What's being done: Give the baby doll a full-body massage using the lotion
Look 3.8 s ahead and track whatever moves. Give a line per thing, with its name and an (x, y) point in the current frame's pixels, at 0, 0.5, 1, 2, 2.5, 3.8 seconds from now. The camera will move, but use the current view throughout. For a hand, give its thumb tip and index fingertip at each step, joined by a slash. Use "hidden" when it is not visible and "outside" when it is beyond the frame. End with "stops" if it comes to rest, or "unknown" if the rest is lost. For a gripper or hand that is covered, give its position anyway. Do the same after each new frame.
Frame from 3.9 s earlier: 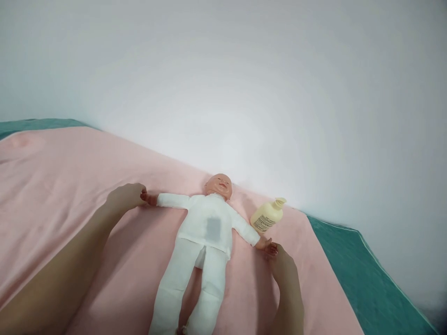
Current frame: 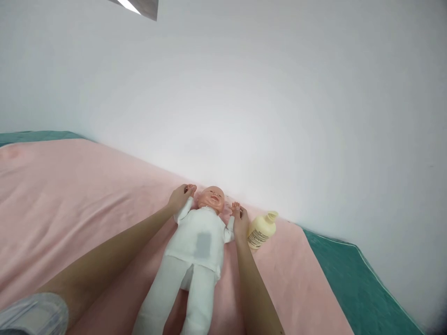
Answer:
left hand: (195, 187)/(193, 194) (167, 221)/(165, 209) (148, 262)/(153, 244) (192, 184)/(192, 185) (194, 190)/(194, 192) (145, 262)/(150, 248)
right hand: (237, 204)/(234, 205) (234, 253)/(243, 235) (221, 285)/(233, 262) (239, 201)/(231, 201) (233, 201)/(228, 205) (221, 290)/(231, 266)

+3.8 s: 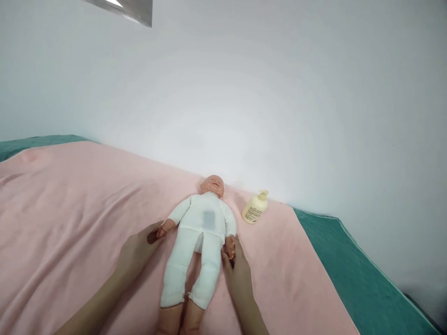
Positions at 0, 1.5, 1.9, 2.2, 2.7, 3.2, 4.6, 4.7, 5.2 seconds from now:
left hand: (166, 233)/(168, 224) (194, 179)/(192, 176) (182, 189)/(176, 180) (169, 210)/(164, 203) unknown
right hand: (226, 249)/(233, 235) (235, 191)/(232, 191) (236, 209)/(241, 200) (231, 230)/(237, 217) (227, 246)/(236, 230) (244, 207)/(245, 200) (232, 223)/(238, 210) (231, 229)/(236, 214) (240, 231)/(248, 220)

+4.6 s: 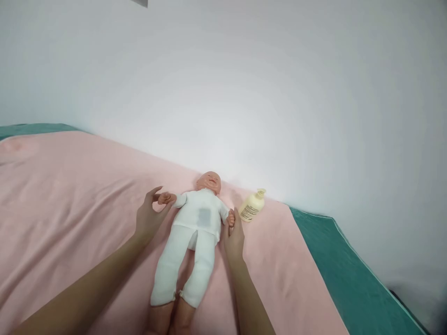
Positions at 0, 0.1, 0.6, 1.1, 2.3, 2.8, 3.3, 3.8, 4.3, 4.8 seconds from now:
left hand: (171, 200)/(160, 187) (169, 205)/(157, 190) (154, 203)/(138, 186) unknown
right hand: (228, 221)/(235, 208) (226, 227)/(232, 212) (236, 229)/(244, 218) (249, 222)/(249, 221) (251, 223)/(253, 221) (257, 221)/(255, 222) (250, 221)/(254, 222) (256, 220)/(254, 223) (250, 221)/(254, 223) (256, 220)/(254, 226)

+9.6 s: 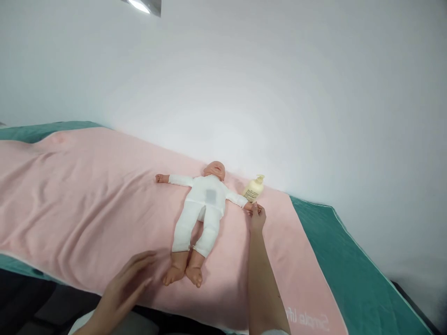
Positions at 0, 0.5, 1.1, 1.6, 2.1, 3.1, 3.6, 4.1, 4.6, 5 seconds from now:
left hand: (148, 276)/(156, 259) (165, 273)/(175, 258) (173, 229)/(185, 222) (193, 206)/(200, 203) (168, 278)/(181, 257) (192, 202)/(194, 194) (182, 251)/(189, 240) (166, 273)/(176, 261) (183, 222)/(186, 213) (196, 201)/(196, 194)
right hand: (255, 203)/(255, 204) (255, 202)/(259, 201) (220, 205)/(217, 195) (220, 205)/(216, 194) (256, 202)/(254, 204) (215, 203)/(211, 195) (248, 199)/(251, 195) (257, 203)/(253, 206) (226, 202)/(228, 193) (216, 205)/(211, 198)

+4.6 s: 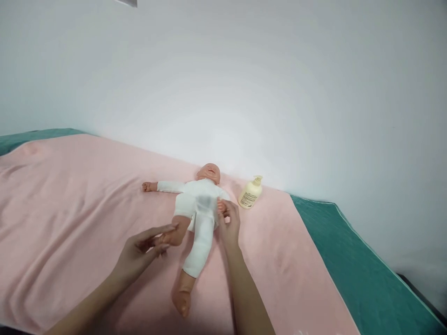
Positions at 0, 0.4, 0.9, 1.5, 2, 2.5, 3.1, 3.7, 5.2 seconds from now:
left hand: (169, 240)/(173, 227) (184, 212)/(185, 203) (152, 275)/(162, 260) (146, 283)/(155, 265) (183, 205)/(184, 196) (164, 241)/(170, 226) (142, 293)/(157, 279) (175, 211)/(178, 201) (149, 276)/(159, 261)
right hand: (221, 210)/(223, 199) (210, 213)/(204, 206) (252, 206)/(253, 208) (249, 207)/(251, 207) (212, 213)/(207, 203) (244, 206)/(249, 201) (254, 209)/(250, 212) (212, 212)/(205, 201) (251, 207)/(249, 211)

